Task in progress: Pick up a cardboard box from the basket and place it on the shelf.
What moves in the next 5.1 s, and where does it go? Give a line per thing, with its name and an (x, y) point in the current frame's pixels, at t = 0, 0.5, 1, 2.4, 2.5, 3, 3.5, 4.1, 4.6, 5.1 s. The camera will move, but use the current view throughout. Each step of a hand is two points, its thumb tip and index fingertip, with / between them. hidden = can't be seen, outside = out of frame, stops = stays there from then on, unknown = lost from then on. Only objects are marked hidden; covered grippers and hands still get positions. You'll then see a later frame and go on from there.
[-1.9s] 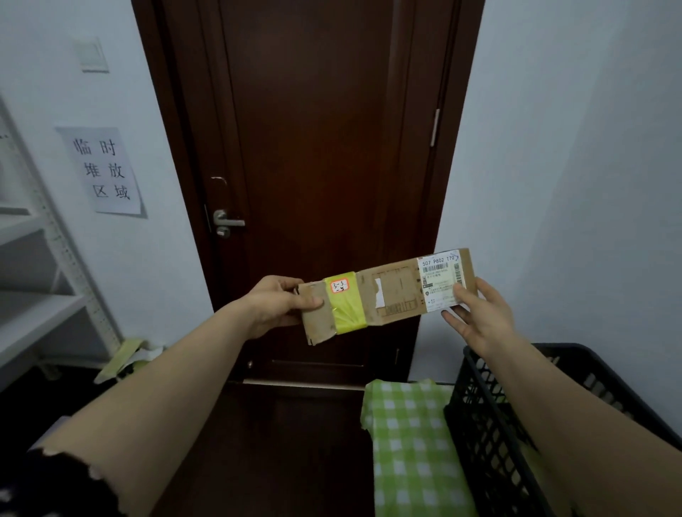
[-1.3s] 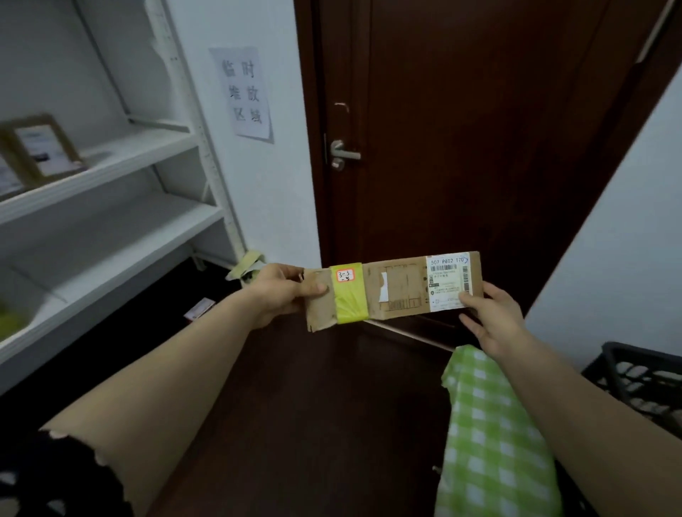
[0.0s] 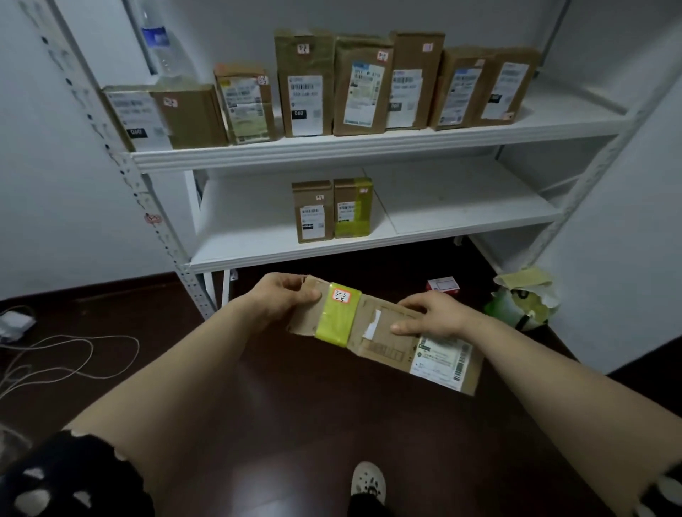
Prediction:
long cardboard box with yellow tape band: (384, 334) (387, 287) (378, 280) (440, 231) (437, 230) (417, 227) (406, 227) (411, 216) (417, 218) (417, 218)
left hand: (319, 295)/(323, 290) (340, 244)/(342, 242) (333, 235)/(335, 233) (377, 218)/(380, 208) (381, 217)/(386, 208) (384, 218)/(393, 199) (381, 223)/(384, 205) (405, 211)/(406, 199) (497, 217)/(484, 212) outside
right hand: (389, 330)/(392, 308) (396, 268)/(394, 257) (385, 257)/(385, 249) (436, 217)/(434, 207) (437, 214)/(432, 205) (416, 217)/(411, 205) (411, 214)/(402, 204) (432, 213)/(435, 193) (538, 233)/(559, 250) outside

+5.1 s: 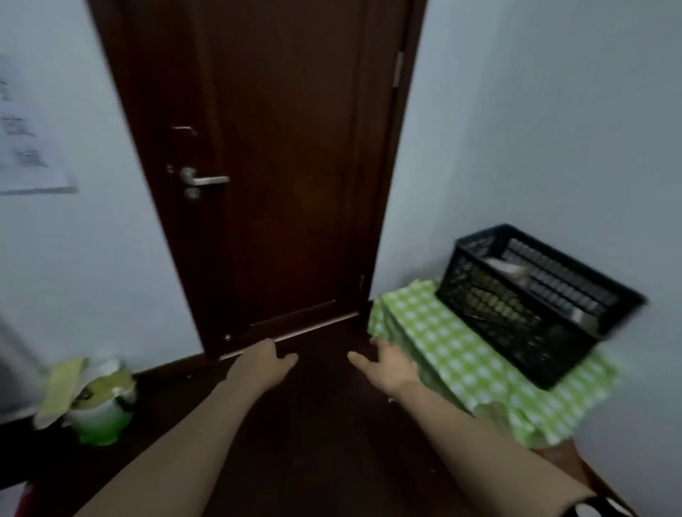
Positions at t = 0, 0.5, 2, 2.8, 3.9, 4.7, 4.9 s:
thick cardboard box with large white and red label: (506, 271) (506, 271) (518, 271) (554, 209) (456, 243) (428, 322) (436, 420)
left hand: (296, 354)/(280, 348) (541, 345)/(513, 335) (510, 264)/(510, 265) (561, 209)/(544, 212) (485, 256)/(436, 230) (465, 349)/(400, 301) (495, 462)/(390, 413)
right hand: (351, 349)/(372, 336) (605, 351)/(616, 351) (523, 272)/(526, 286) (576, 223)/(562, 224) (503, 249)/(466, 224) (483, 276)/(423, 237) (484, 376)/(391, 338)

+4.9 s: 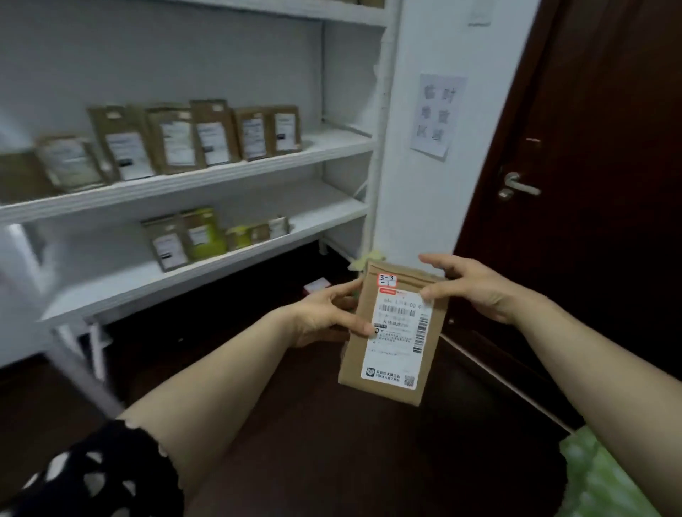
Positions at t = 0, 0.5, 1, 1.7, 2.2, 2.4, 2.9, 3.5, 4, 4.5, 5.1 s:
thick cardboard box with large white and red label: (394, 332) (212, 342) (118, 319) (91, 301) (73, 305) (70, 306) (68, 304) (65, 302) (57, 307) (57, 307) hidden
left hand: (373, 339)/(374, 285) (134, 356)/(140, 313) (2, 295)/(9, 284) (19, 275)/(16, 252) (14, 274)/(15, 255) (6, 277)/(12, 258) (4, 273)/(9, 257) (5, 277)/(9, 257) (53, 262)/(54, 249) (189, 264)/(199, 256) (494, 457)/(514, 433)
right hand: (417, 302)/(412, 259) (173, 326)/(171, 279) (56, 307)/(64, 258) (67, 274)/(58, 245) (46, 280)/(36, 252) (47, 285)/(30, 254) (52, 279)/(27, 252) (49, 278)/(28, 249) (78, 265)/(82, 237) (205, 266)/(242, 246) outside

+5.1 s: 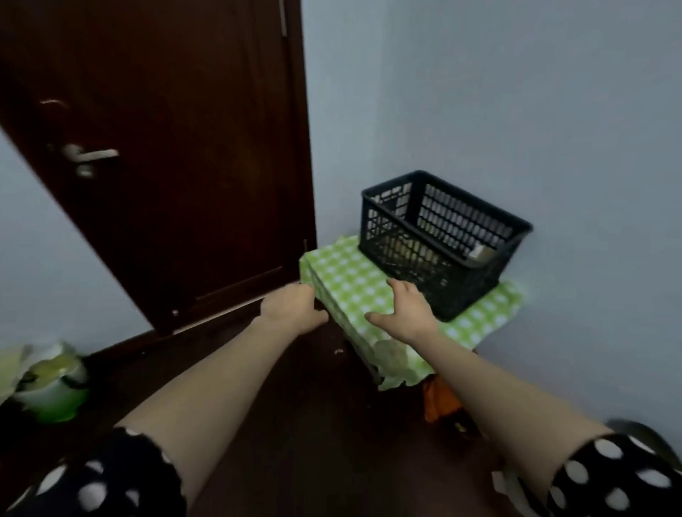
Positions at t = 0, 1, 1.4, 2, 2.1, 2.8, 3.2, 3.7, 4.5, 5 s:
flat cardboard box with white label at one end: (410, 254) (410, 254) (412, 253) (411, 252) (419, 243) (393, 183) (331, 192) (265, 197) (217, 192) (205, 265)
left hand: (327, 311)/(317, 291) (424, 197)/(418, 196) (424, 211)/(419, 210) (411, 211)/(411, 212) (411, 207)/(416, 207) (383, 175)/(385, 167) (318, 165)/(287, 145) (242, 189)/(228, 188) (226, 194)/(217, 194) (205, 264)/(186, 250)
right hand: (364, 313)/(389, 277) (448, 229)/(452, 216) (427, 250)/(432, 225) (422, 254)/(422, 231) (425, 239)/(430, 225) (430, 148)/(421, 151) (366, 161)/(362, 156) (307, 165)/(305, 164) (273, 196)/(268, 196) (216, 207)/(206, 187)

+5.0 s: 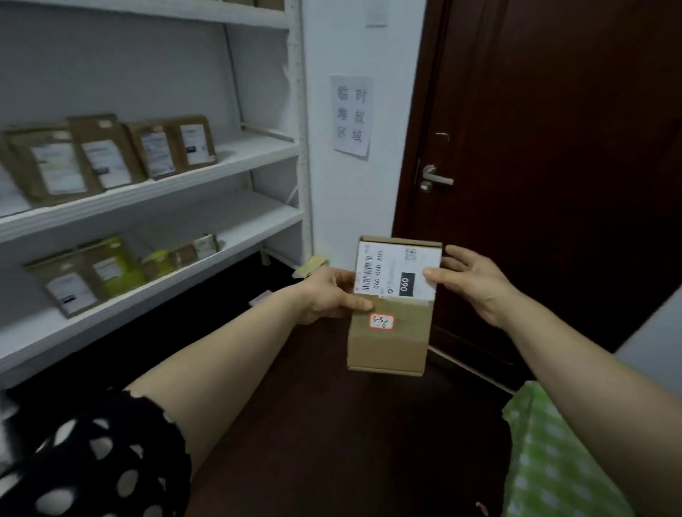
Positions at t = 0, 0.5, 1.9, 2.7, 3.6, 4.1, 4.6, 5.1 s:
flat cardboard box with white label at one end: (393, 307) (273, 330) (241, 210) (222, 205) (219, 211) stops
left hand: (370, 310)/(374, 289) (243, 332)/(234, 306) (230, 211)/(218, 198) (209, 208)/(202, 200) (208, 215)/(204, 206) (205, 215)/(200, 205) (205, 214)/(197, 203) (206, 216)/(194, 203)
right hand: (423, 274)/(442, 251) (292, 308)/(287, 281) (248, 213)/(242, 201) (228, 205)/(220, 195) (225, 215)/(217, 204) (222, 214)/(213, 204) (222, 216)/(214, 196) (224, 216)/(222, 195)

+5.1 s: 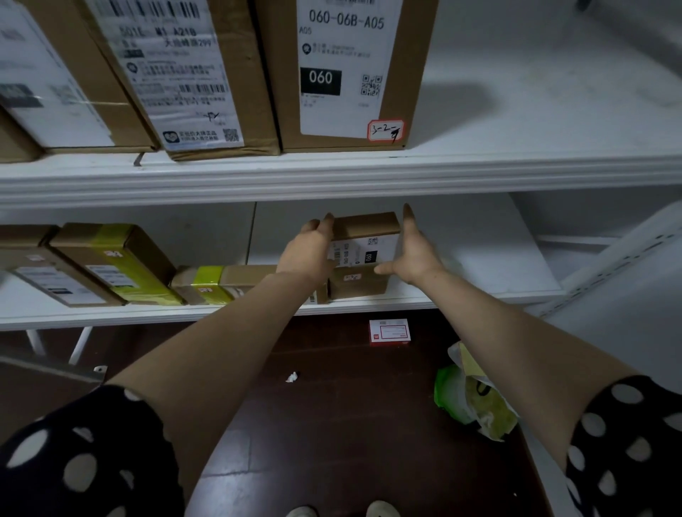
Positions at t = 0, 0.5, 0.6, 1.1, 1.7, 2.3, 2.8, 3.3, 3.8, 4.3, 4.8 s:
left hand: (331, 257)/(328, 209) (428, 347)/(433, 284) (474, 400)/(485, 326) unknown
right hand: (375, 268)/(410, 205) (463, 356)/(507, 320) (538, 407)/(583, 387) unknown

